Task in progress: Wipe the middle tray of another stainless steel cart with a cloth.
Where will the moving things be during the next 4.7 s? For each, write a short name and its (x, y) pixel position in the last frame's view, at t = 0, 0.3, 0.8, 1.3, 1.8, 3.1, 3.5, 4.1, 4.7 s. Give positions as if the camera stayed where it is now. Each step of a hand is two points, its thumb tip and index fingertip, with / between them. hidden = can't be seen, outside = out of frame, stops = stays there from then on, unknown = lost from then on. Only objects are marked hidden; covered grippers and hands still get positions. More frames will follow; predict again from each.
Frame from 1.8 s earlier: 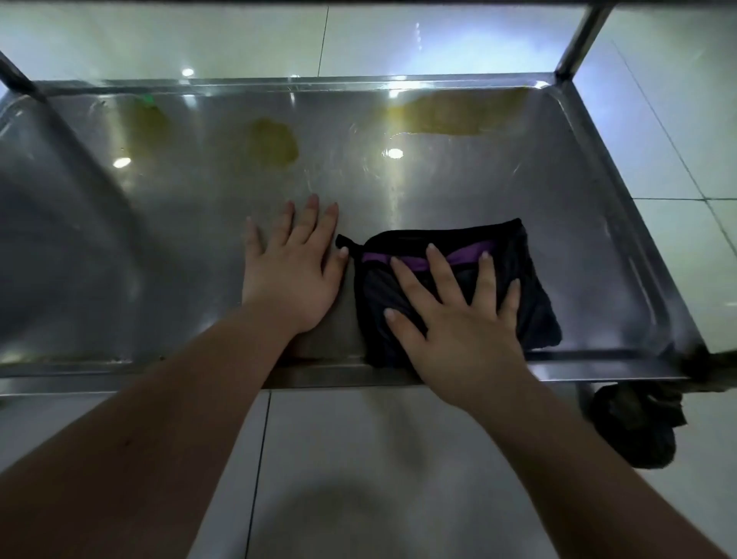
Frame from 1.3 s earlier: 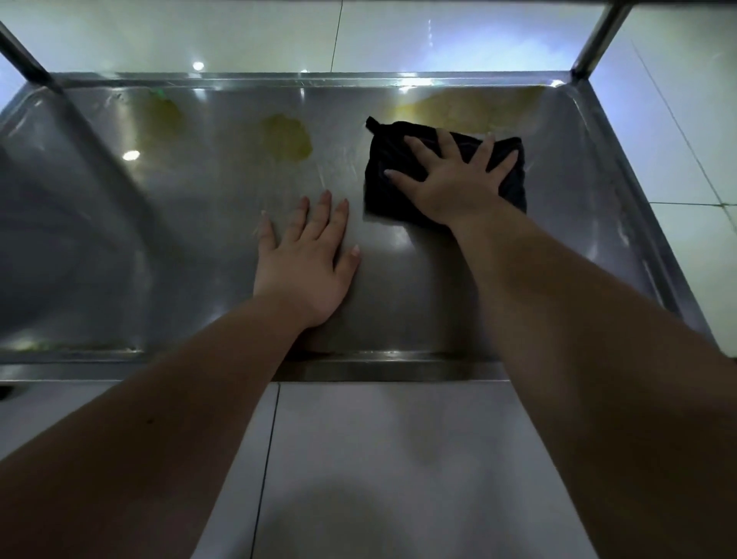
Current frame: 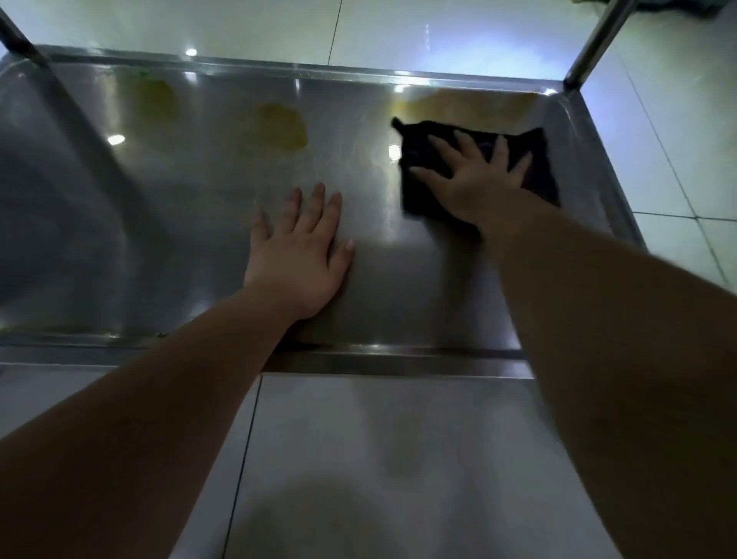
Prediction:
dark cloth with purple stripe: (477, 173) (486, 175) (470, 222) (450, 274) (449, 309) (391, 295) (256, 293) (281, 174) (376, 179)
left hand: (349, 237)/(335, 188) (344, 240)/(329, 189) (341, 241)/(328, 191) (331, 238)/(327, 191) (336, 240)/(330, 196) (181, 227)/(191, 191) (178, 225)/(188, 187) (173, 228)/(177, 188) (177, 230)/(185, 188)
right hand: (413, 168)/(434, 136) (438, 174)/(456, 142) (420, 229)/(434, 185) (399, 283)/(414, 228) (388, 329)/(398, 263) (346, 310)/(364, 246) (177, 313)/(214, 246) (219, 180)/(253, 143) (316, 178)/(347, 146)

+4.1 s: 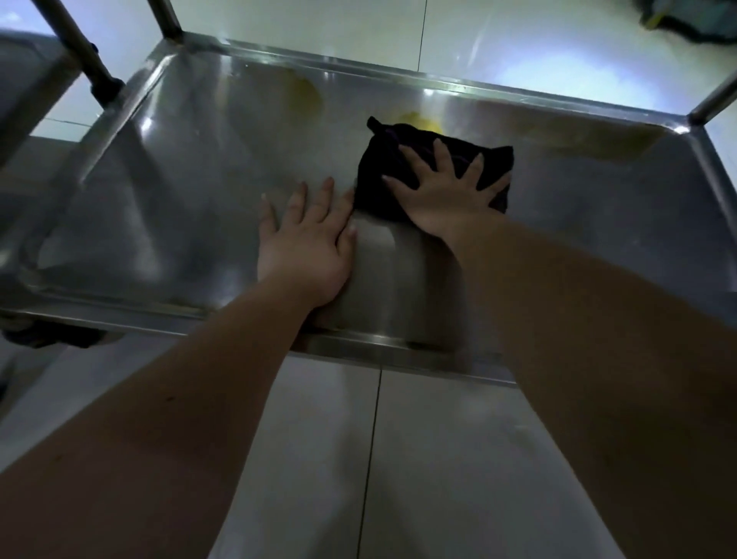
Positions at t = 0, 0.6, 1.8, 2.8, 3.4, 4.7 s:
dark cloth with purple stripe: (434, 177) (524, 189) (593, 236) (398, 294) (378, 274) (278, 265)
left hand: (350, 220)/(349, 182) (355, 222)/(356, 184) (354, 223)/(353, 183) (333, 211)/(340, 187) (448, 280)/(426, 219) (345, 273)/(326, 208)
right hand: (382, 178)/(405, 146) (468, 184)/(490, 155) (545, 234)/(567, 204) (323, 311)/(350, 256) (464, 287)/(479, 243) (384, 240)/(393, 201)

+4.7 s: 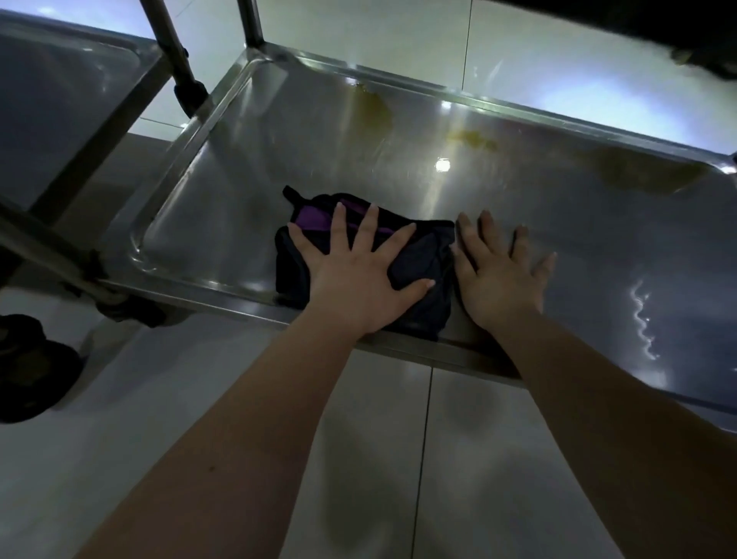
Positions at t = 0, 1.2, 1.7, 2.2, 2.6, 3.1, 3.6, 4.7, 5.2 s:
dark cloth with purple stripe: (364, 265) (390, 194) (300, 161) (296, 197) (247, 231) (269, 154) (211, 243) (349, 165) (284, 155)
left hand: (432, 276)/(409, 215) (451, 208)/(435, 162) (351, 172)/(332, 131) (351, 212)/(338, 165) (312, 242)/(299, 187) (323, 171)/(310, 124) (273, 255)/(261, 195) (401, 177)/(384, 137) (342, 164)/(318, 126)
right hand: (457, 248)/(465, 213) (455, 253)/(466, 216) (453, 252)/(465, 216) (384, 207)/(393, 176) (362, 225)/(372, 185) (360, 222)/(370, 181) (360, 223)/(372, 183) (403, 263)/(416, 219) (403, 264)/(413, 220)

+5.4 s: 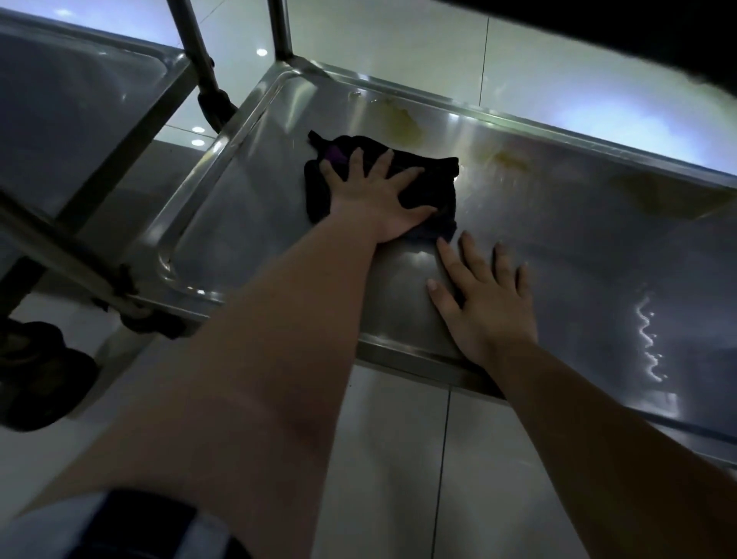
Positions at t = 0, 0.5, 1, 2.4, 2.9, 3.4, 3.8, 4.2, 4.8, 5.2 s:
dark cloth with purple stripe: (381, 190) (305, 245) (241, 257) (447, 240) (477, 225) (479, 312) (499, 331) (560, 274) (595, 365) (560, 230)
left hand: (435, 211)/(420, 169) (367, 270)/(347, 212) (308, 285)/(286, 218) (512, 274)/(488, 221) (547, 249)/(518, 202) (554, 355)/(515, 286) (576, 386)/(534, 308) (643, 305)/(603, 249) (671, 423)/(629, 347) (625, 259)/(588, 214)
right hand: (433, 282)/(444, 237) (432, 280)/(443, 238) (435, 281)/(445, 242) (560, 295)/(562, 254) (558, 293)/(564, 256) (559, 293)/(560, 255) (646, 318)/(646, 280) (657, 322)/(654, 282) (665, 327)/(660, 288) (663, 325)/(659, 286)

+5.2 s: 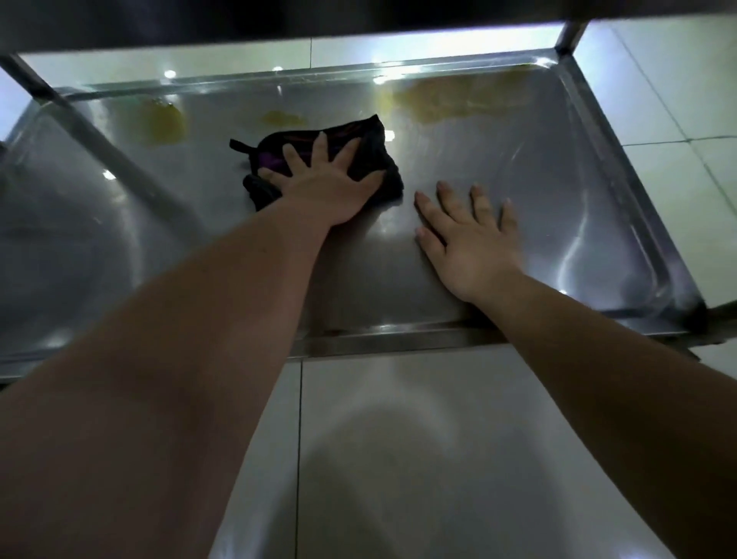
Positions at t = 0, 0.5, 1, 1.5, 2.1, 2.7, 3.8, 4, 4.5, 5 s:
dark cloth with purple stripe: (322, 167) (424, 223) (459, 239) (560, 226) (512, 168) (464, 268) (455, 266) (455, 265) (443, 367) hidden
left hand: (383, 174)/(353, 140) (499, 240)/(461, 189) (350, 209)/(348, 176) (361, 209)/(358, 176) (358, 205)/(348, 170) (351, 202)/(348, 178) (443, 296)/(433, 272) (436, 275)/(417, 259) (336, 372)/(342, 329) unknown
right hand: (421, 226)/(419, 189) (534, 203)/(535, 178) (396, 234)/(399, 192) (499, 216)/(508, 181) (465, 158)/(475, 129) (408, 271)/(419, 224) (496, 293)/(507, 259) (493, 301)/(496, 258) (537, 345)/(507, 308) unknown

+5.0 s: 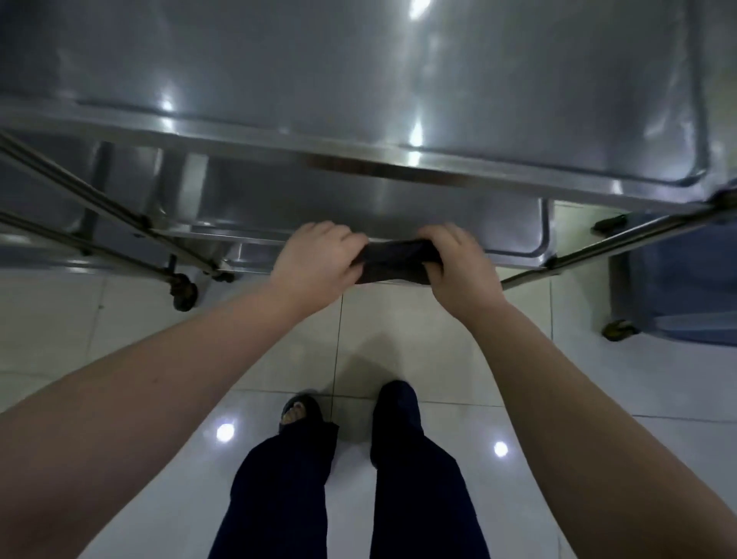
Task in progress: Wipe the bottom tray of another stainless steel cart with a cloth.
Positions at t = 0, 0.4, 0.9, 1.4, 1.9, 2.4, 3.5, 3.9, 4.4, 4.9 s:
dark cloth with purple stripe: (394, 260) hidden hidden hidden outside outside outside outside outside outside

